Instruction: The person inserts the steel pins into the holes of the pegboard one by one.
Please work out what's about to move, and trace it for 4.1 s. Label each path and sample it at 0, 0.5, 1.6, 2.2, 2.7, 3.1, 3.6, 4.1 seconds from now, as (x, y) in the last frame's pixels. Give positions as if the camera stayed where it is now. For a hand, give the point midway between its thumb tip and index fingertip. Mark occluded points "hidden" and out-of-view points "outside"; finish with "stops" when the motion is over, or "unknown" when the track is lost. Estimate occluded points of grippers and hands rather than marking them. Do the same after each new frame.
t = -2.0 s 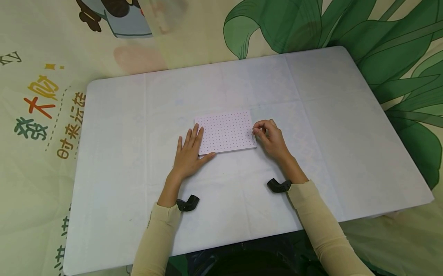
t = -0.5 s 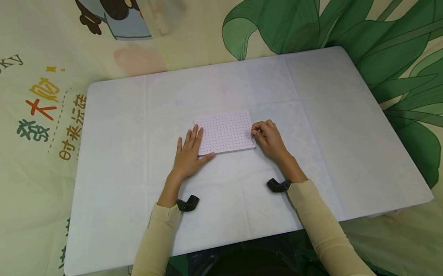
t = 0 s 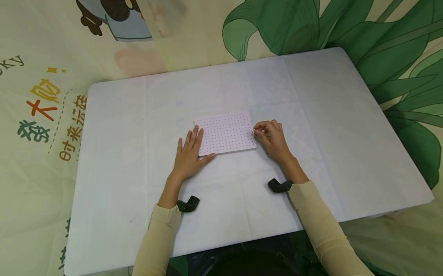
right hand: (254, 130) (252, 132) (251, 133) (260, 126) (278, 152) (272, 154) stops

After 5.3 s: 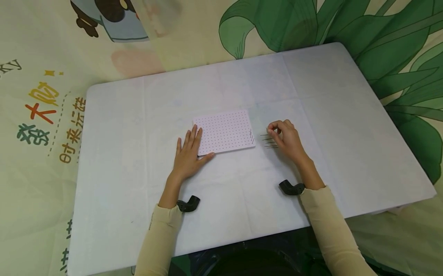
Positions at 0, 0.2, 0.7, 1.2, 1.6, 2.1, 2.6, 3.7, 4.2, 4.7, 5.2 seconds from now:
thin steel pin: (268, 130) (265, 128) (257, 129) (252, 131) stops
right hand: (267, 130) (265, 127) (258, 124) (252, 126) (251, 126) (250, 127) (249, 128) (253, 125) (261, 125) (268, 141) (272, 146)

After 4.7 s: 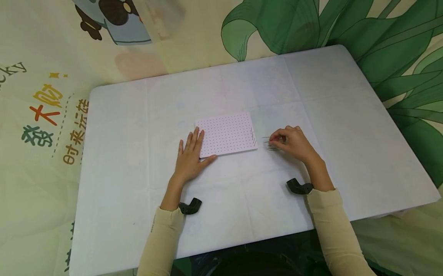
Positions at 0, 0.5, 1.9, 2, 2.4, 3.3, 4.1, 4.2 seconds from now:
thin steel pin: (275, 150) (275, 150) (274, 151) (274, 151) (275, 148) (271, 126) (255, 128) (255, 128)
right hand: (270, 143) (274, 148) (274, 152) (274, 151) (276, 148) (270, 123) (256, 122) (255, 122)

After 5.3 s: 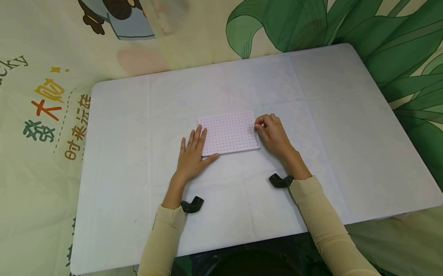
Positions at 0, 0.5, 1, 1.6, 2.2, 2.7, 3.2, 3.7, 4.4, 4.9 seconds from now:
right hand: (254, 125) (254, 125) (254, 126) (255, 126) (261, 120) (278, 137) (276, 148) stops

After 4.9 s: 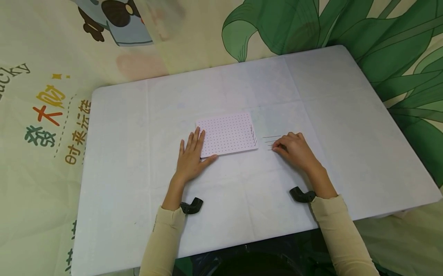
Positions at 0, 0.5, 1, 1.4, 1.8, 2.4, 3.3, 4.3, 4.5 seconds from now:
thin steel pin: (273, 149) (276, 144) (274, 134) (265, 124) (256, 124) (252, 127) stops
right hand: (273, 150) (276, 144) (275, 132) (266, 121) (257, 119) (251, 121) stops

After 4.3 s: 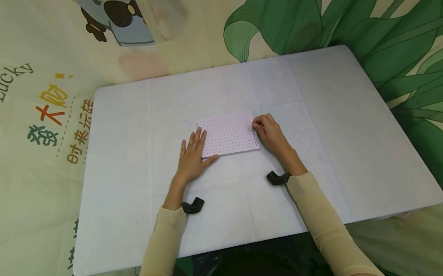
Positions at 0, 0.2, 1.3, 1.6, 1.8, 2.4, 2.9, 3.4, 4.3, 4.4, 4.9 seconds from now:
thin steel pin: (275, 145) (275, 145) (275, 145) (275, 145) (275, 145) (275, 145) (276, 140) (268, 126) (256, 121) (254, 122) (252, 123)
right hand: (253, 124) (252, 124) (269, 135) (275, 144) (275, 145) (276, 146) (277, 139) (268, 125) (258, 115) (255, 116) (252, 118)

